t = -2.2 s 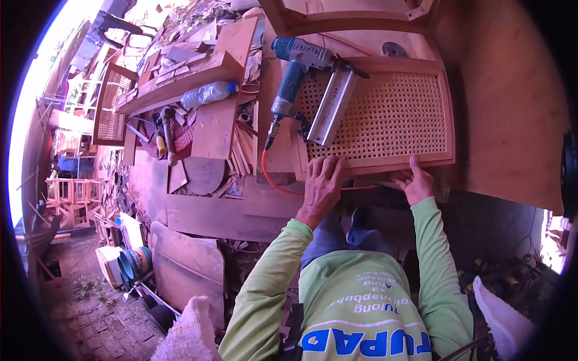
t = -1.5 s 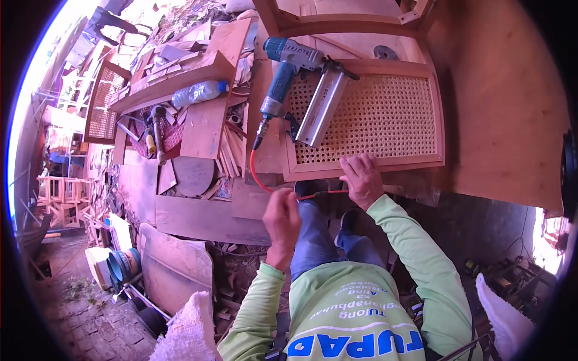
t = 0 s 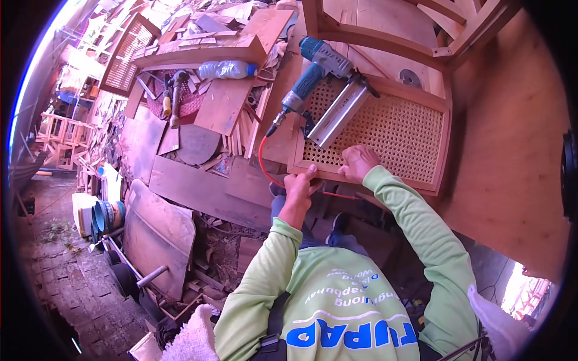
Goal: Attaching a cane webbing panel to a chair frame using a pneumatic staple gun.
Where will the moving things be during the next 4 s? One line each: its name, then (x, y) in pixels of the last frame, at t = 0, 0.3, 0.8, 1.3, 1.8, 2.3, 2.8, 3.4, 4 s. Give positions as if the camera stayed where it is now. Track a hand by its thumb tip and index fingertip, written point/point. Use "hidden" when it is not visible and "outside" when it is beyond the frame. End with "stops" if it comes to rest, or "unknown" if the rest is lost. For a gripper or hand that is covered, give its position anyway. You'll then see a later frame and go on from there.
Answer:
teal and silver pneumatic staple gun: (323, 74) (323, 74) (323, 74) (323, 74) (326, 73) (322, 68) (245, 101) (252, 148) (247, 159)
left hand: (315, 166)/(313, 167) (316, 169)/(315, 169) (316, 165)/(314, 166) (316, 169)/(315, 171) (320, 86)/(308, 66) (322, 85)/(311, 67) (249, 126)/(239, 113) (251, 178)/(243, 150) (252, 191)/(239, 165)
right hand: (341, 171)/(348, 165) (342, 175)/(349, 169) (345, 171)/(354, 166) (345, 173)/(356, 166) (342, 173)/(353, 165) (345, 171)/(353, 162) (341, 179)/(347, 172) (320, 185)/(326, 166) (318, 182)/(322, 164)

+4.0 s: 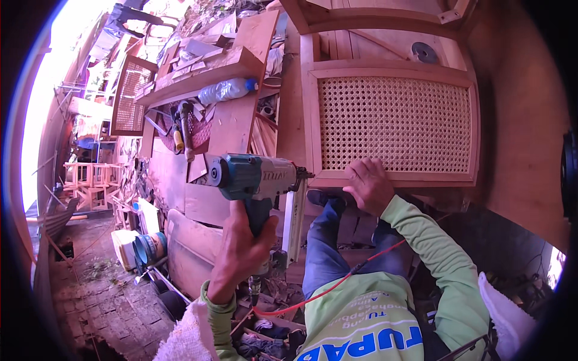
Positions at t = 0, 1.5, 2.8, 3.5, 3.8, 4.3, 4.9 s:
teal and silver pneumatic staple gun: (262, 188) (303, 169) (326, 117) (362, 97) (390, 114) (396, 110) (396, 110)
left hand: (273, 221)/(255, 196) (310, 202)/(292, 170) (336, 137)/(322, 128) (361, 109)/(343, 97) (401, 103)/(397, 93) (458, 163)/(464, 155) (429, 174)/(437, 172)
right hand: (347, 192)/(347, 172) (342, 191)/(344, 172) (448, 187)/(450, 187) (450, 161)/(448, 180) (451, 163)/(451, 177) (440, 163)/(441, 179) (436, 164)/(433, 177)

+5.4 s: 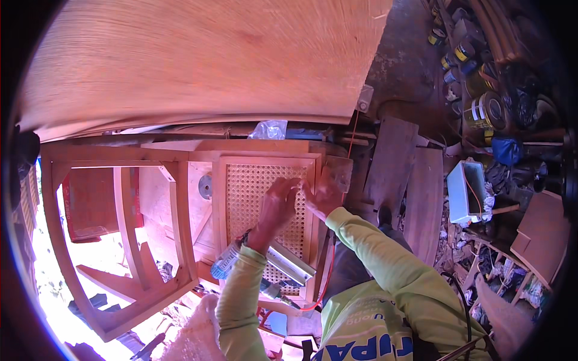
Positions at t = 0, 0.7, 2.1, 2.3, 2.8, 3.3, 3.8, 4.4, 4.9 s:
left hand: (294, 187)/(296, 180) (260, 170)/(257, 154) (291, 165)/(290, 151) (290, 166)/(284, 145) (228, 183)/(226, 181) (227, 182)/(229, 182) (230, 182)/(226, 182) (232, 175)/(225, 180) (231, 172)/(224, 178)
right hand: (302, 182)/(318, 172) (308, 180)/(316, 170) (310, 179)/(322, 168) (316, 174)/(321, 162) (313, 175)/(323, 158) (258, 164)/(255, 138) (254, 164)/(249, 144) (254, 162)/(250, 145) (252, 157)/(251, 146)

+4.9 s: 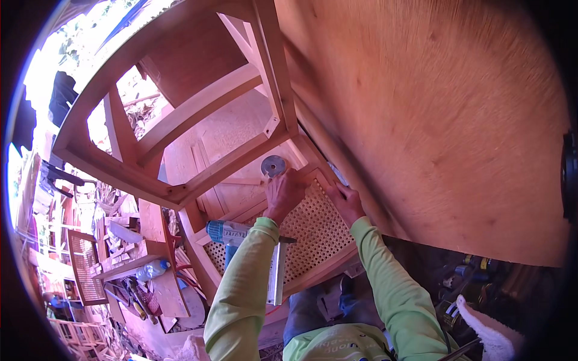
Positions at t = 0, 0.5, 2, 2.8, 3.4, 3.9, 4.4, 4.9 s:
teal and silver pneumatic staple gun: (237, 240) (237, 240) (237, 240) (243, 237) (269, 223) (276, 179) (286, 177) (283, 232)
left hand: (306, 182)/(296, 178) (315, 168)/(304, 168) (291, 174)/(272, 159) (246, 261)/(230, 252) (286, 251)/(268, 232) (289, 200)/(271, 178) (294, 205)/(281, 178) (302, 214)/(301, 205)
right hand: (327, 190)/(332, 181) (325, 187)/(329, 181) (329, 197)/(330, 194) (325, 189)/(327, 186) (317, 188)/(326, 183) (321, 189)/(327, 185) (312, 187)/(320, 174) (316, 191)/(322, 180)

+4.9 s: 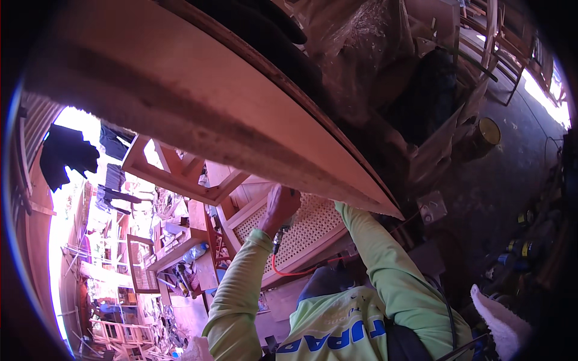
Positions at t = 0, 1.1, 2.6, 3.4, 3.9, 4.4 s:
teal and silver pneumatic staple gun: (287, 213) (294, 213) (290, 174) (260, 231) (262, 227) (261, 226)
left hand: (295, 196)/(295, 190) (295, 201)/(296, 192) (299, 186)/(290, 174) (264, 238)/(266, 237) (263, 233)/(260, 234) (266, 239)/(261, 233)
right hand: (325, 182)/(331, 172) (326, 183)/(333, 175) (321, 182)/(328, 174) (329, 180)/(334, 177) (344, 231)/(357, 237) (341, 224)/(360, 231)

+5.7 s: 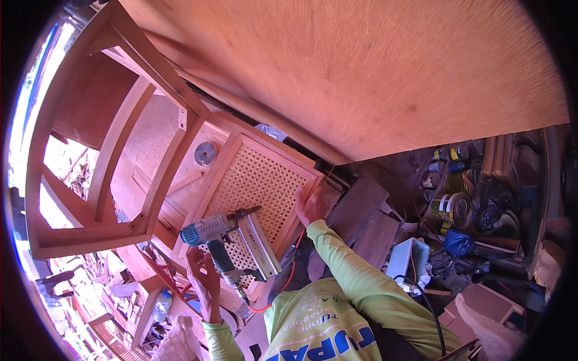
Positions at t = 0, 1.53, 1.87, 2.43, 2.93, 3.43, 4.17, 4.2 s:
left hand: (207, 255)/(198, 248) (304, 205)/(297, 193) (305, 201)/(298, 190) (305, 205)/(298, 191) (302, 210)/(296, 194) (268, 245)/(257, 237) (226, 249)/(224, 247) (225, 248)/(223, 246)
right hand: (297, 188)/(314, 189) (312, 198)/(301, 187) (309, 196)/(299, 186) (311, 196)/(298, 186) (311, 200)/(299, 189) (303, 207)/(295, 194) (300, 218)/(292, 199) (301, 218)/(293, 200)

